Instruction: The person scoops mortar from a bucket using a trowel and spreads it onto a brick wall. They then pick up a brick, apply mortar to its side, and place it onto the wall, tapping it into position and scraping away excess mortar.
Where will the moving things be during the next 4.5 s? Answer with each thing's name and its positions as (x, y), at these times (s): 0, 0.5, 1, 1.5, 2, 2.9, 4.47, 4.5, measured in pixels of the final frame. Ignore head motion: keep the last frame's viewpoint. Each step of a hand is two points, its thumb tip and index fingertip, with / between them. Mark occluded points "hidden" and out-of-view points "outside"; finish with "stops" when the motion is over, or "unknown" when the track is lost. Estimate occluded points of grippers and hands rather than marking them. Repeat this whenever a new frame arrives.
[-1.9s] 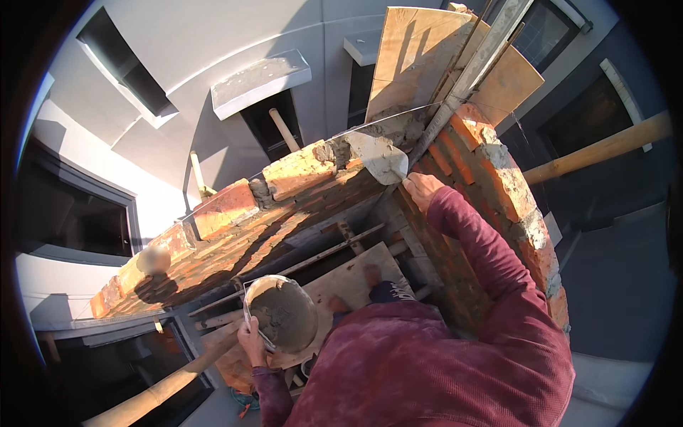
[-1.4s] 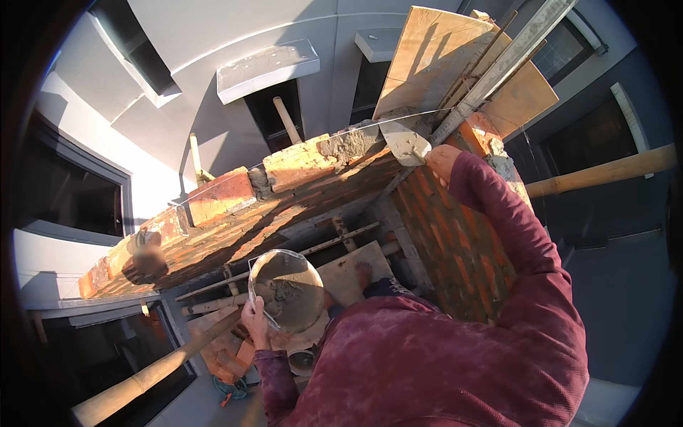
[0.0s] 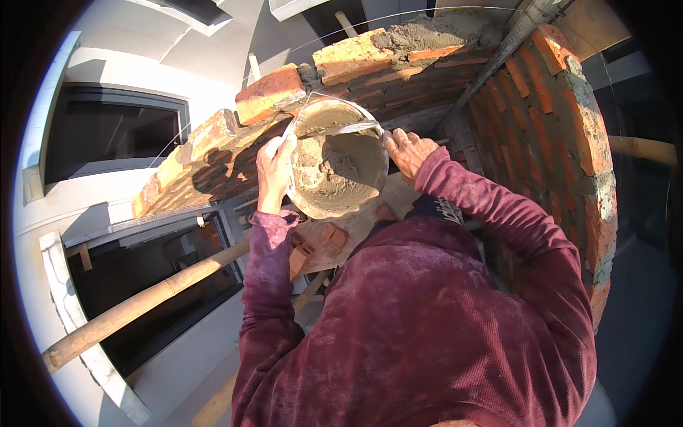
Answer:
steel trowel with wooden handle: (352, 128) (314, 153) (345, 168) (356, 171) (368, 168) (473, 97) (476, 51) (487, 56)
mortar-coated gray bucket: (335, 160) (326, 158) (315, 163) (330, 175) (362, 145) (402, 142) (351, 175) (350, 173)
left hand: (290, 139)/(288, 151) (273, 133)/(275, 144) (278, 144)/(279, 154) (302, 151)/(296, 158) (298, 153)/(296, 163) (353, 139)/(357, 137) (305, 173)/(312, 182) (304, 172)/(311, 182)
right hand: (403, 159)/(390, 138) (365, 176)/(351, 152) (399, 197)/(399, 184) (384, 189)/(395, 187) (401, 198)/(397, 200) (497, 139)/(483, 143) (482, 86)/(472, 90) (484, 89)/(474, 91)

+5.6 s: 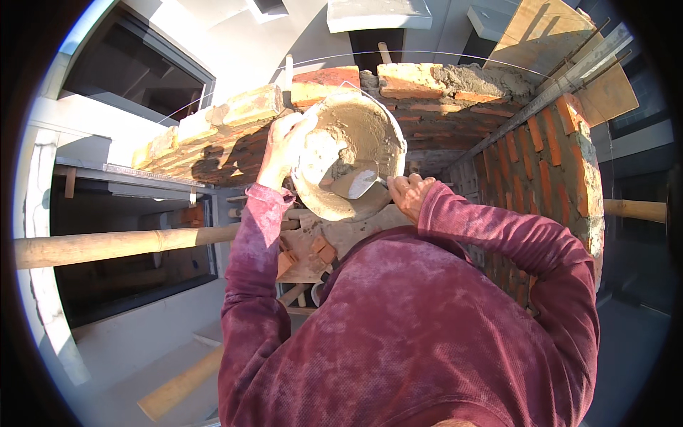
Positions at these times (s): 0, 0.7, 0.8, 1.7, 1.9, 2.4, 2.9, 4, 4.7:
steel trowel with wooden handle: (357, 183) (362, 161) (366, 163) (386, 173) (407, 173) (494, 105) (505, 90) (451, 180) (396, 211)
mortar-coated gray bucket: (348, 157) (356, 168) (358, 173) (406, 151) (409, 155) (390, 170) (360, 215) (323, 254) (269, 260)
left hand: (312, 120)/(309, 130) (331, 129)/(328, 137) (337, 131)/(333, 140) (373, 123)/(372, 134) (370, 134)/(360, 149) (355, 164)/(350, 182) (326, 222)/(330, 236) (332, 272)/(335, 271) (284, 267)/(289, 268)
right hand: (408, 200)/(390, 177) (406, 202)/(407, 193) (409, 204)/(409, 195) (421, 199)/(421, 196) (443, 198)/(447, 199) (523, 137)/(512, 138) (516, 124)/(516, 129) (470, 191)/(476, 193) (412, 211)/(420, 210)

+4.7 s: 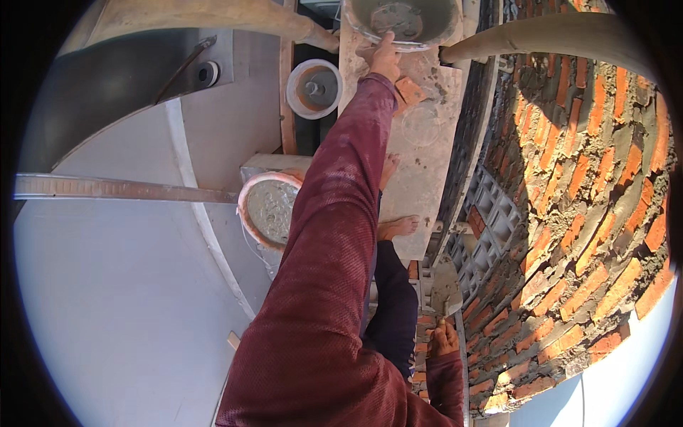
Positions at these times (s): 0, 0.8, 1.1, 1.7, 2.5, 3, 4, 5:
steel trowel with wooden handle: (445, 290) (447, 299) (432, 304) (436, 284) (432, 206) (411, 199) outside (476, 426)
pink bucket full of mortar: (272, 209) (267, 192) (278, 208) (416, 215) (423, 189) stops
left hand: (383, 41)/(377, 45) (234, 240)/(244, 240) (208, 196)/(225, 208) (389, 201)/(388, 213) (401, 189)/(397, 181) (336, 282)/(340, 262) (393, 225)/(400, 198) (413, 260)/(416, 237)
right hand: (440, 330)/(437, 332) (429, 330)/(429, 326) (412, 327)/(413, 322) (412, 311)/(417, 308) (424, 230)/(426, 229) (399, 224)/(401, 222) outside outside

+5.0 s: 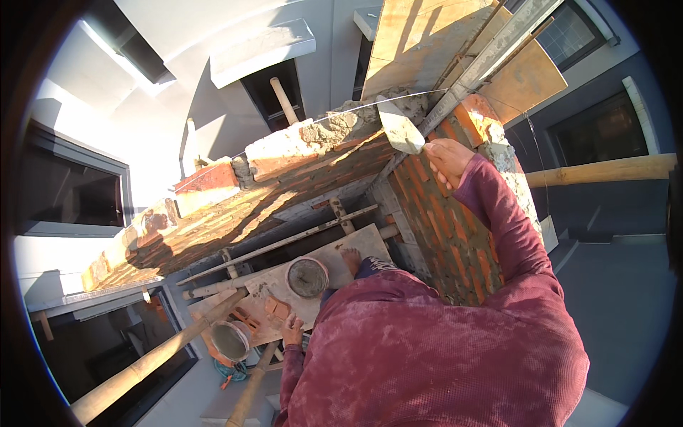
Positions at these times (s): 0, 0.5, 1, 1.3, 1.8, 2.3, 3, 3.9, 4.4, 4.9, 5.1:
steel trowel with wooden handle: (401, 130) (400, 129) (405, 138) (347, 160) (302, 240) (301, 278) (292, 289) (304, 281) (312, 266) (373, 226) (403, 241)
mortar-coated gray bucket: (231, 341) (231, 341) (231, 341) (231, 341) (231, 341) (233, 338) (195, 317) (216, 299) (216, 299) (216, 299) hidden
red clay brick: hidden hidden hidden hidden hidden (217, 363) (217, 363) (219, 353) (239, 372) (194, 348) (200, 363)
left hand: (298, 318)/(295, 314) (290, 343)/(287, 339) (286, 349)/(281, 343) (291, 358)/(286, 354) (301, 363)/(302, 360) (256, 346)/(263, 345) (210, 317)/(212, 319) (239, 338)/(229, 348) (259, 365)/(264, 354) (228, 336)/(206, 294) (232, 276)/(207, 196)
right hand: (427, 148)/(430, 164) (417, 166)/(424, 165) (400, 167)/(393, 169) (344, 194)/(339, 193) (331, 243)/(336, 243) (314, 277)/(322, 272) (296, 291)/(304, 291) (311, 285)/(317, 285) (327, 266)/(336, 262) (391, 258)/(388, 248) (399, 276)/(407, 269)

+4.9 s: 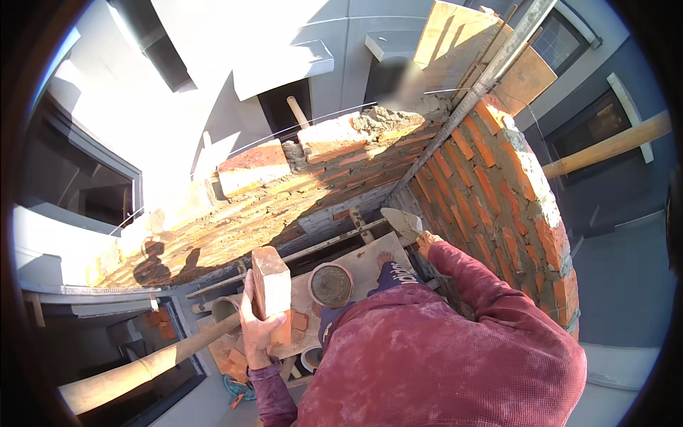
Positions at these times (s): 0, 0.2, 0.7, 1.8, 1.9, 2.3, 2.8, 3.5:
steel trowel with wooden handle: (403, 223) (433, 233) (438, 231) (449, 141) (450, 138) (452, 135) (453, 135) (453, 130)
red clay brick: (272, 290) (436, 135) (434, 66) (481, 68) (483, 67) (479, 66) (467, 65) (459, 70)
left hand: (281, 314)/(252, 273) (323, 211)/(293, 142) (370, 96)/(362, 62) (430, 115)/(433, 92) (430, 113)/(437, 91) (430, 113)/(440, 94) stops
right hand: (422, 252)/(419, 244) (433, 266)/(438, 260) (449, 262)/(451, 255) (461, 179)/(453, 175) (461, 173)/(454, 169) (465, 170)/(457, 168) (467, 167)/(458, 165) (464, 162)/(462, 164)

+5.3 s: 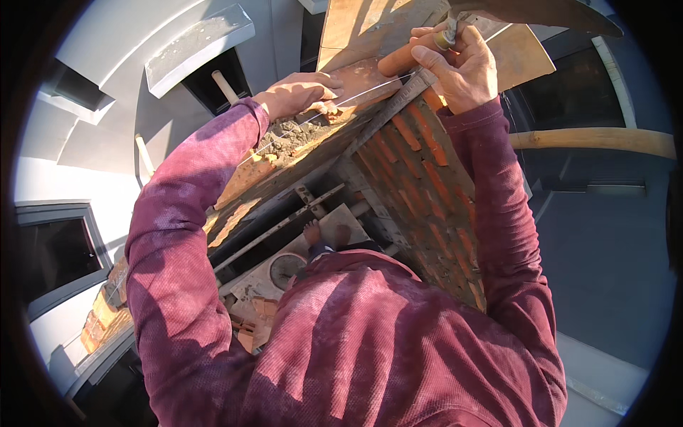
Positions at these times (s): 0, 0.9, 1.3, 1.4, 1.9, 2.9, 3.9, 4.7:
steel trowel with wooden handle: (502, 15) outside (438, 16) (433, 15) (428, 15) (396, 152) hidden hidden
red clay brick: (357, 85) (357, 87) (357, 89) (355, 89) (357, 89) (362, 85) (318, 94) (294, 97)
left hand: (324, 96)/(335, 94) (331, 94)/(344, 88) (328, 96)/(337, 91) (326, 96)/(337, 89) (327, 96)/(338, 91) (321, 100)/(336, 92) (298, 109)/(314, 96) (281, 106)/(284, 97)
right hand: (420, 55)/(434, 39) (435, 18)/(442, 9) (401, 42)/(409, 36) (401, 43)/(408, 38) (398, 45)/(407, 38) (405, 188)/(408, 186) (324, 171)/(321, 164) (320, 232)/(317, 231)

